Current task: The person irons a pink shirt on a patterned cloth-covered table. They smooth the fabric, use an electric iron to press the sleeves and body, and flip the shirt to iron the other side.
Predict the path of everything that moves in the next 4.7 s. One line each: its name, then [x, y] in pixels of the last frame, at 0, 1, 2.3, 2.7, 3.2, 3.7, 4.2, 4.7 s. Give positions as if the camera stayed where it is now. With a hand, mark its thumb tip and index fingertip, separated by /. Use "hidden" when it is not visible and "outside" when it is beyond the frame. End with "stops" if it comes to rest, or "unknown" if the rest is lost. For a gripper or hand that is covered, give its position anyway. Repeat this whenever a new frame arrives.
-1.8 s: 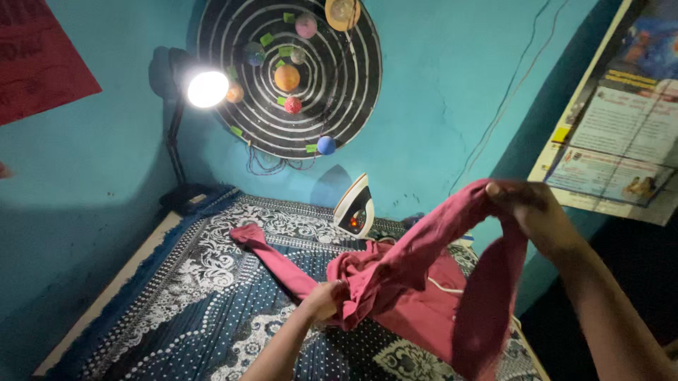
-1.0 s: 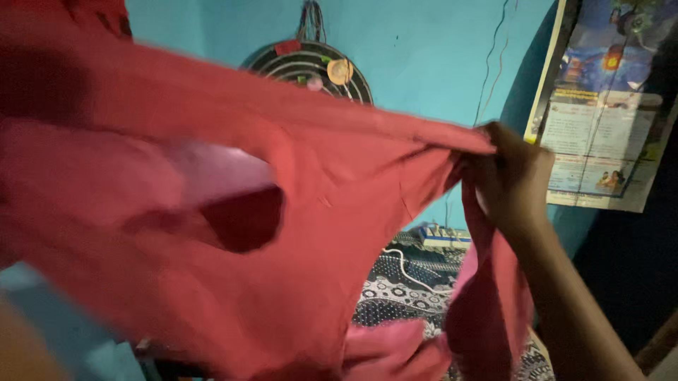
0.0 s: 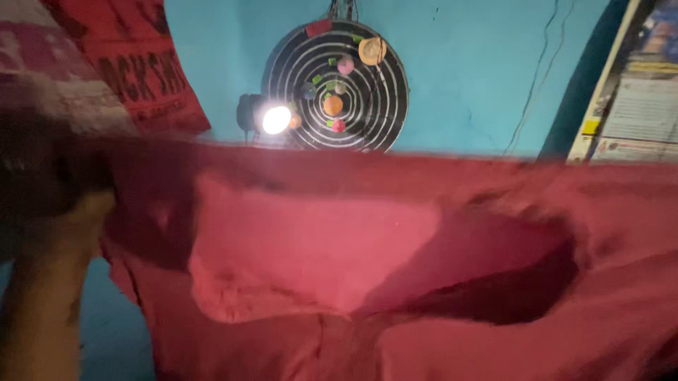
pink long-sleeved shirt: [360, 317] [339, 344] [311, 329] [312, 311] [305, 310] [334, 283] [334, 279] [333, 288]
white and black electric iron: [409, 207] [409, 207] [440, 176] [505, 161] [635, 217] outside outside [664, 247]
left hand: [133, 155]/[130, 155] [290, 243]/[285, 243] [480, 327]/[477, 314] [506, 322]/[508, 298] [519, 342]/[523, 334] [562, 289]/[566, 287] [570, 303]/[583, 289] [540, 301]/[543, 295]
right hand: [563, 258]/[561, 250] [438, 275]/[445, 279] [450, 196]/[461, 194] [519, 174]/[535, 169] [650, 228]/outside outside outside outside

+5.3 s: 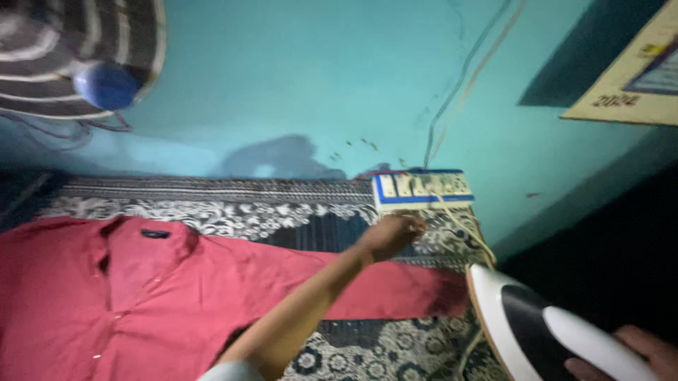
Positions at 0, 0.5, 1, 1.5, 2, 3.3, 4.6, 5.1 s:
white and black electric iron: [540, 339] [287, 308] [329, 302] [402, 298] [334, 278] [246, 255] outside [160, 359]
left hand: [416, 234]/[418, 232] [244, 270]/[250, 241] [242, 264]/[247, 235] [243, 259]/[248, 231] [197, 274]/[205, 246] [174, 261]/[186, 246] [169, 270]/[182, 247] [82, 338]/[79, 310]
right hand: [564, 332]/[591, 305] [286, 284]/[290, 254] [329, 277]/[334, 249] [402, 270]/[410, 246] [333, 248]/[344, 220] [241, 217]/[256, 200] [136, 350]/[164, 308] [149, 322]/[162, 286]

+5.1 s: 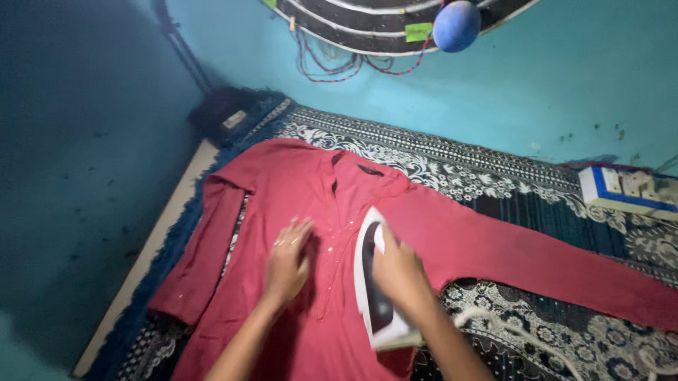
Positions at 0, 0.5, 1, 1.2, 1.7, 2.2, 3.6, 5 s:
pink long-sleeved shirt: [323, 296] [323, 296] [323, 296] [323, 296] [323, 296] [323, 296] [323, 296] [320, 251]
white and black electric iron: [383, 284] [377, 281] [411, 231] [340, 247] [309, 242] [313, 202] [310, 187] [306, 207]
left hand: [307, 247]/[310, 224] [282, 259]/[268, 230] [283, 218]/[284, 204] [302, 163]/[319, 149] [351, 174]/[352, 175] [287, 141]/[287, 133] [223, 225]/[198, 210] [247, 197]/[240, 201]
right hand: [378, 249]/[386, 221] [375, 260]/[376, 235] [400, 199]/[405, 173] [345, 231]/[346, 203] [305, 245]/[324, 213] [314, 193]/[333, 169] [303, 155]/[308, 138] [296, 175]/[300, 161]

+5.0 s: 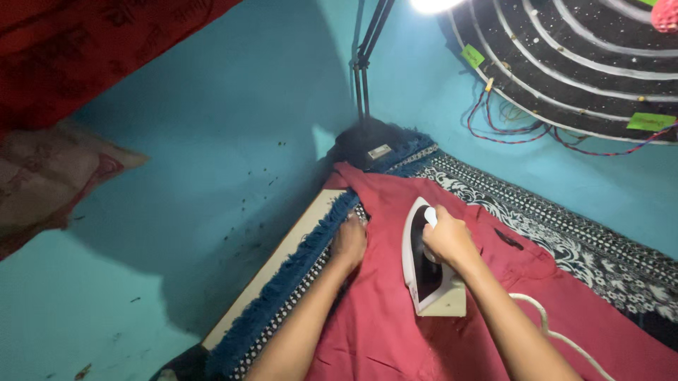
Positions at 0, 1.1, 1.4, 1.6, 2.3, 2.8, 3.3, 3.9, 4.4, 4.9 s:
pink long-sleeved shirt: [450, 317] [442, 372] [435, 361] [434, 379] stops
white and black electric iron: [430, 259] [418, 292] [412, 285] [397, 293] [400, 298] outside [376, 368] outside outside outside
left hand: [365, 226]/[356, 227] [275, 335]/[268, 342] [268, 338]/[264, 342] [267, 336]/[261, 338] [337, 300]/[346, 274] [330, 290]/[339, 270] [296, 352]/[293, 320] [283, 353]/[282, 320] [266, 354]/[266, 323] [354, 375]/[365, 337]
right hand: [432, 225]/[436, 211] [402, 261]/[395, 241] [399, 250]/[396, 229] [386, 255]/[386, 241] [402, 264]/[410, 245] [345, 374]/[355, 330] [370, 346]/[353, 307] [379, 364]/[361, 322] [376, 377]/[351, 342] outside

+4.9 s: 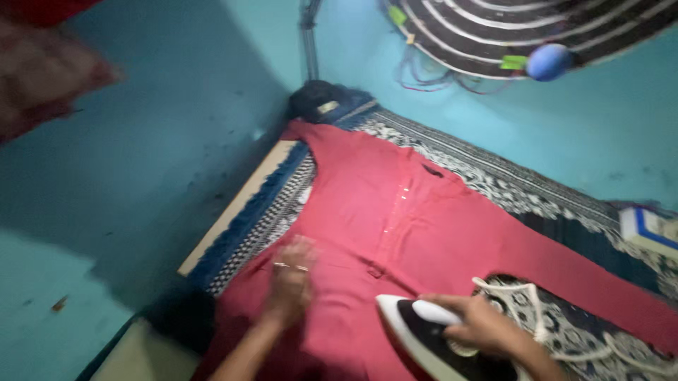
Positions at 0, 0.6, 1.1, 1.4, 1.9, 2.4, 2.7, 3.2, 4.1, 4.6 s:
pink long-sleeved shirt: [371, 280] [371, 280] [371, 280] [371, 280] [371, 280] [371, 280] [371, 280] [371, 280] [371, 280] [367, 266]
white and black electric iron: [445, 341] [498, 311] [457, 287] [458, 283] [460, 285] [456, 283] [487, 259] outside [631, 358] [623, 379]
left hand: [306, 278]/[312, 245] outside/[449, 360] outside/[433, 378] outside [333, 293]/[310, 255] [333, 297]/[312, 259] [333, 291]/[311, 254] [332, 274]/[313, 243] [286, 231]/[272, 212] [312, 215]/[293, 213]
right hand: [451, 328]/[427, 290] [469, 274]/[472, 246] [437, 253]/[442, 232] [441, 245]/[444, 230] [440, 246]/[444, 229] [442, 246]/[447, 229] [470, 228]/[481, 218] outside [591, 353]/outside [432, 292]/[443, 315]

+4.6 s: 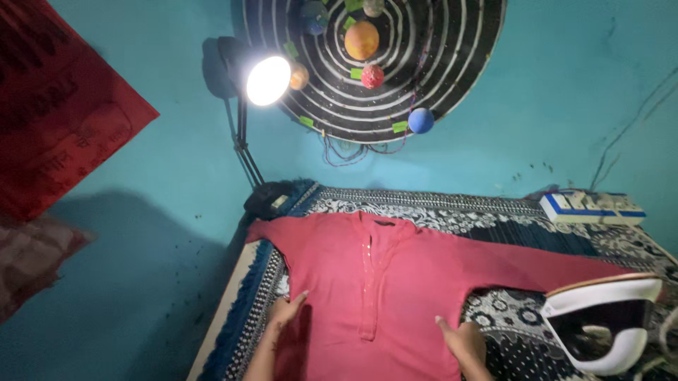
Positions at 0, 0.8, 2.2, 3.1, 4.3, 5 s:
pink long-sleeved shirt: [371, 317] [388, 242] [382, 310] [383, 317] [377, 297] [370, 267]
white and black electric iron: [604, 323] [604, 323] [604, 323] [604, 323] [536, 275] [366, 265]
left hand: [307, 293]/[290, 299] [319, 205]/[325, 206] [299, 320]/[277, 322] [248, 369]/[234, 370] [255, 340]/[250, 334] [289, 308]/[282, 303]
right hand: [437, 319]/[458, 338] [457, 216]/[467, 208] [458, 341]/[477, 343] outside [533, 266]/[556, 252] [354, 254]/[353, 241]

